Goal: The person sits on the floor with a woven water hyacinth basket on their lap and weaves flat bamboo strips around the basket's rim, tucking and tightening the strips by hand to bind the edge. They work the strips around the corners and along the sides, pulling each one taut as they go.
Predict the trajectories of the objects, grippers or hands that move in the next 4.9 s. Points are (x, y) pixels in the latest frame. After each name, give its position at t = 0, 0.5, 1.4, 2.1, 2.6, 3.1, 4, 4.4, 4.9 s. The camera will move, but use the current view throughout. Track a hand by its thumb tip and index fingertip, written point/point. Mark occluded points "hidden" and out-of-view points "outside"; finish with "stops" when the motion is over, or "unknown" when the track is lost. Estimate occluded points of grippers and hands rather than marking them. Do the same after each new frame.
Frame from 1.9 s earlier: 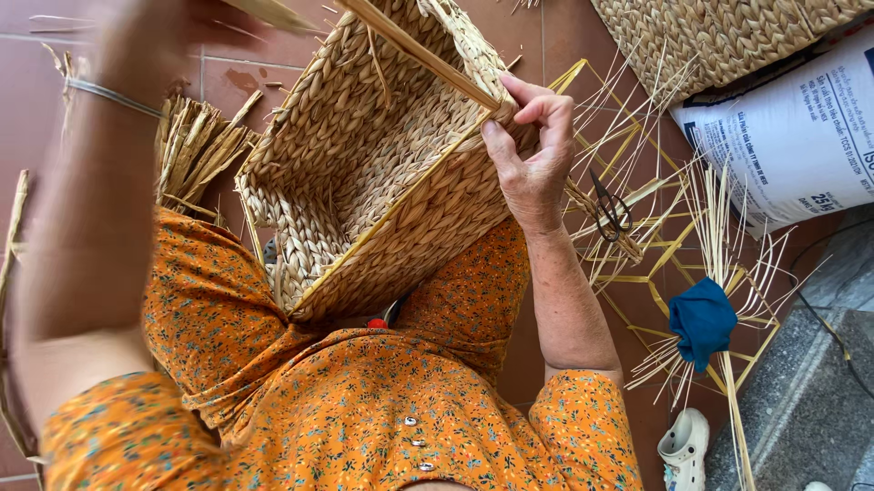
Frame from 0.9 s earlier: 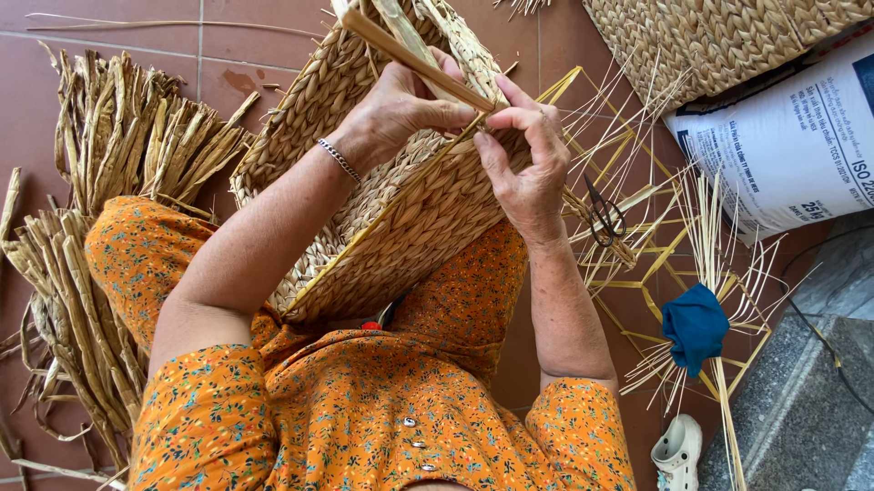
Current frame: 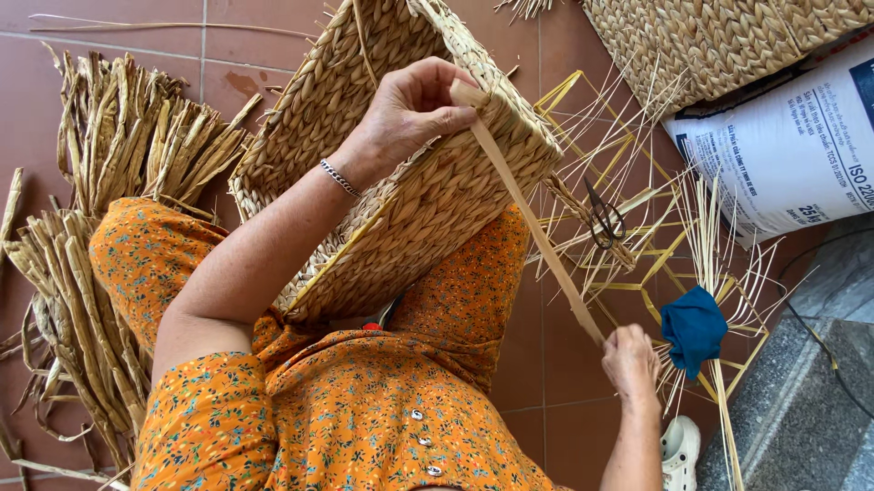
long flat tan weaving strip: (530, 221) (494, 168) (489, 177) (299, 106) (244, 31) (282, 58) (352, 107) (346, 97) (409, 100)
left hand: (469, 113)/(473, 88) (469, 120)/(469, 105) (471, 134)/(468, 110) (307, 38)/(326, 52) outside unknown
right hand: (607, 340)/(610, 342) (500, 211)/(501, 191) (484, 204)/(492, 222) (459, 113)/(461, 95) (462, 127)/(489, 72) (465, 130)/(485, 84) (470, 123)/(491, 124) (466, 127)/(485, 121) (514, 188)/(519, 196)

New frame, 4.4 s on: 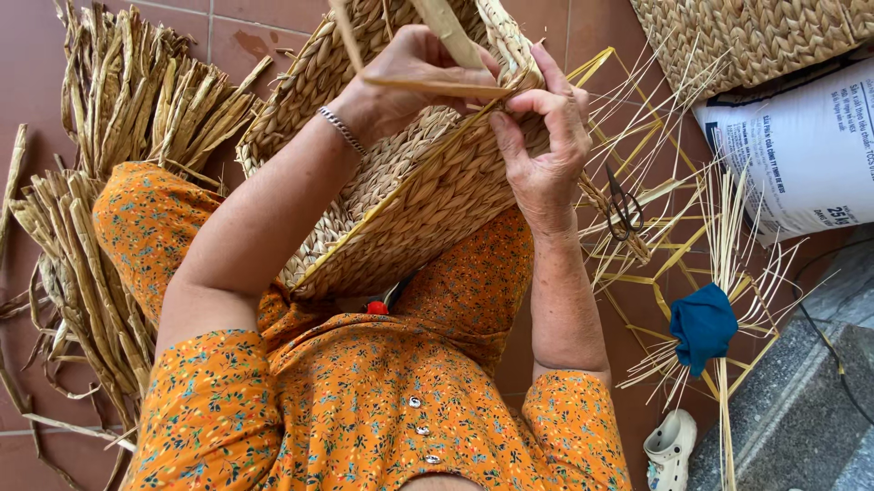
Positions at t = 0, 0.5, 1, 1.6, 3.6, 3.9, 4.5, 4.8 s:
long flat tan weaving strip: (361, 71) (430, 78) (510, 222) (494, 200) (332, 42) (325, 35) (374, 32) (399, 43)
left hand: (486, 77)/(492, 67) (484, 109)/(485, 96) (487, 112)/(492, 89) (472, 116)/(467, 105) outside (409, 75)/(408, 70) (456, 109)/(458, 93) (475, 113)/(467, 98)
right hand: (491, 112)/(513, 106) (538, 181)/(543, 190) (540, 347)/(540, 336) (490, 186)/(488, 195) (486, 123)/(541, 49) (491, 124)/(544, 49) (478, 119)/(520, 104) (478, 120)/(496, 117)

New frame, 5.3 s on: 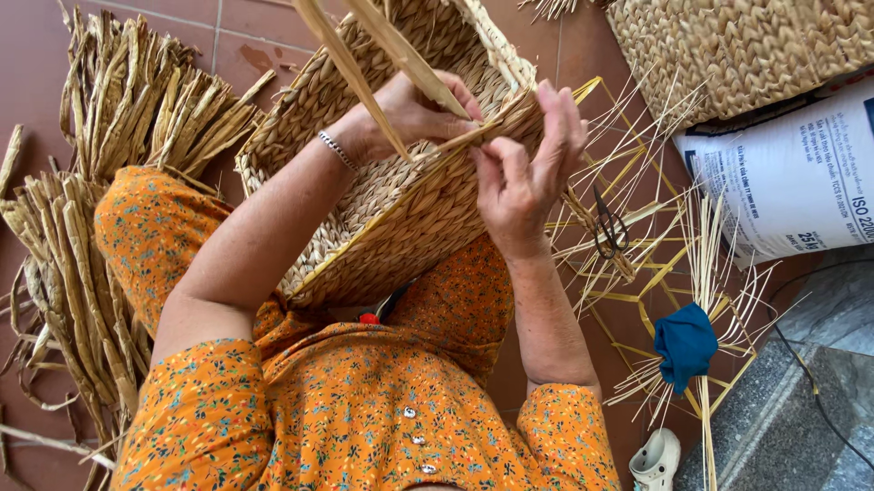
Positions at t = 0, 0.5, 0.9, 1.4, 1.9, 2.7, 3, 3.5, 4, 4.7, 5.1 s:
long flat tan weaving strip: (376, 48) (476, 189) (492, 240) (486, 209) (502, 225) (409, 181) (396, 154) (377, 117) (360, 83) (426, 80) (401, 78)
left hand: (476, 127)/(477, 119) (470, 137)/(474, 124) (475, 145)/(473, 134) (465, 148)/(462, 137) (471, 155)/(463, 140) (430, 95)/(440, 103) unknown
right hand: (470, 137)/(493, 145) (515, 287)/(521, 290) (535, 339)/(532, 330) (485, 226)/(496, 241) (507, 242)/(508, 256) (480, 130)/(512, 66) (485, 142)/(519, 79) (482, 148)/(521, 84) (481, 151)/(523, 86) (477, 151)/(523, 93) (467, 145)/(533, 103)

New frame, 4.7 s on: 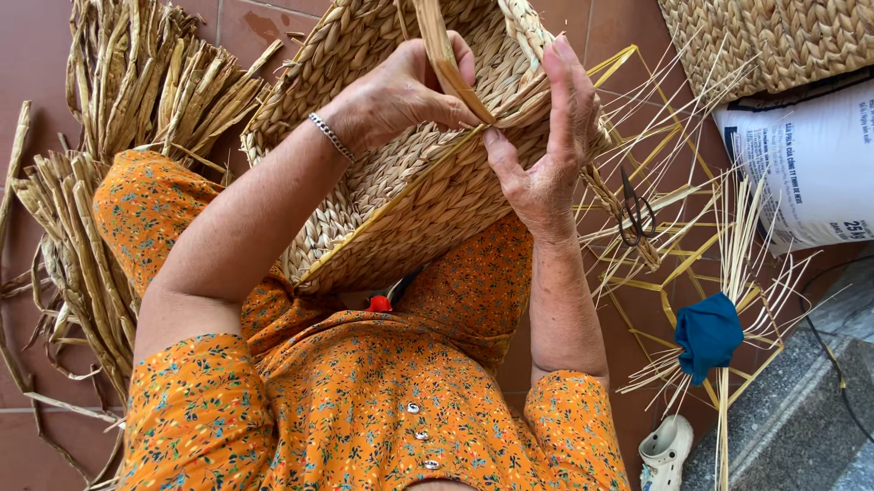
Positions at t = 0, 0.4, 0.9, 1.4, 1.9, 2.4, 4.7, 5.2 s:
long flat tan weaving strip: (440, 48) (411, 46) (383, 32) (499, 204) (512, 219) (477, 184) hidden (422, 59)
left hand: (475, 115)/(467, 85) (473, 108)/(486, 66) (481, 117)/(486, 101) (471, 135)/(483, 89) (470, 134)/(478, 121) (467, 133)/(459, 129) unknown
right hand: (495, 130)/(551, 65) (484, 124)/(563, 78) (482, 131)/(501, 141) (542, 293)/(548, 295) (546, 272)/(550, 256) (470, 210)/(487, 229) (472, 141)/(573, 70) (478, 139)/(572, 69)

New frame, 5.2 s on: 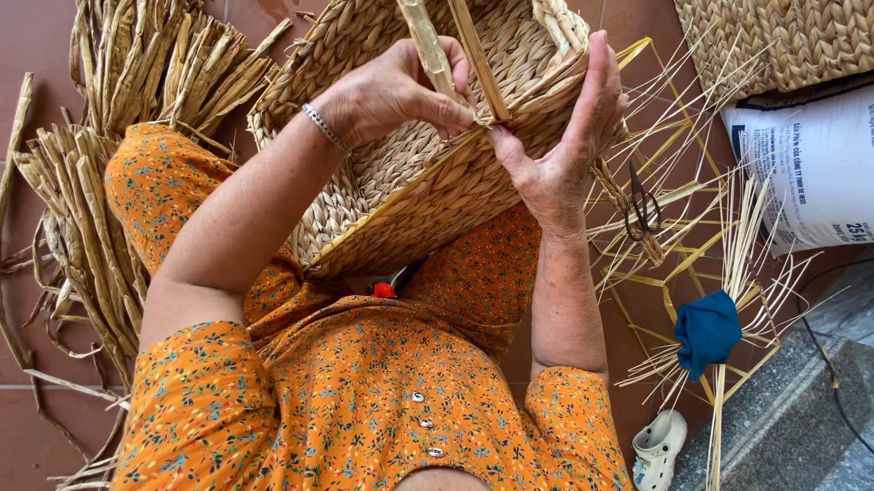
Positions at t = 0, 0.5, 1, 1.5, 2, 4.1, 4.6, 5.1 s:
long flat tan weaving strip: (444, 41) (442, 38) (445, 30) (453, 47) (498, 187) hidden (370, 61) (435, 44)
left hand: (469, 112)/(459, 86) (475, 119)/(457, 97) (483, 119)/(476, 99) (479, 116)/(486, 113) (475, 133)/(478, 112) unknown
right hand: (496, 127)/(600, 55) (495, 129)/(599, 57) (487, 126)/(600, 73) (490, 147)/(505, 157) (544, 307)/(548, 307) (478, 133)/(593, 54) stops

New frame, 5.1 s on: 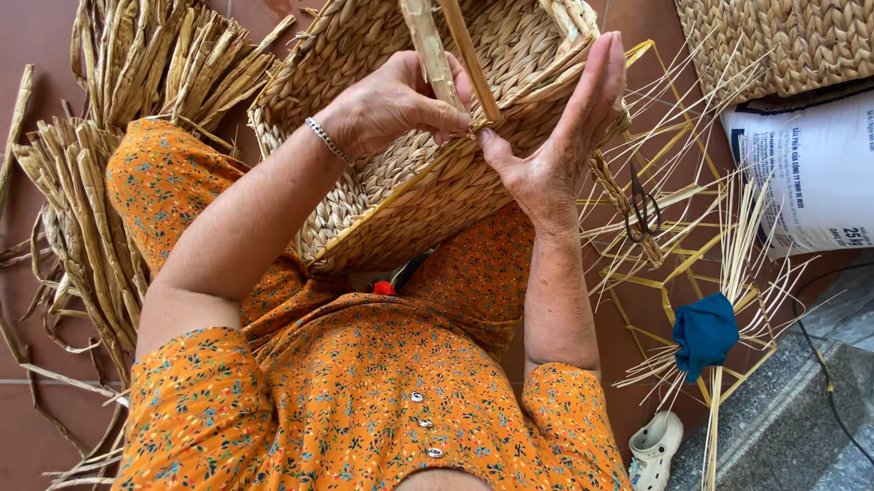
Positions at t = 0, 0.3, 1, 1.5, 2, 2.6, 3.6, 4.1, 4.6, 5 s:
rectangular woven basket with yellow wire rim: (426, 113) (425, 115) (430, 115) (434, 113) (435, 112) (442, 122) (429, 113) stops
long flat tan weaving strip: (444, 41) (437, 40) (417, 39) (457, 92) (518, 229) (484, 172) (339, 108) (369, 87) (400, 66) (425, 62)
left hand: (464, 120)/(460, 93) (456, 117)/(449, 92) (459, 121)/(466, 97) (471, 133)/(481, 120) (471, 131)/(480, 117) (449, 151)/(467, 115) (361, 15)/(378, 24) unknown
right hand: (483, 127)/(606, 54) (483, 130)/(602, 55) (488, 138)/(569, 93) (511, 205)/(520, 216) (569, 322)/(569, 328) (482, 192)/(497, 209) (475, 144)/(594, 41) (489, 144)/(596, 57) stops

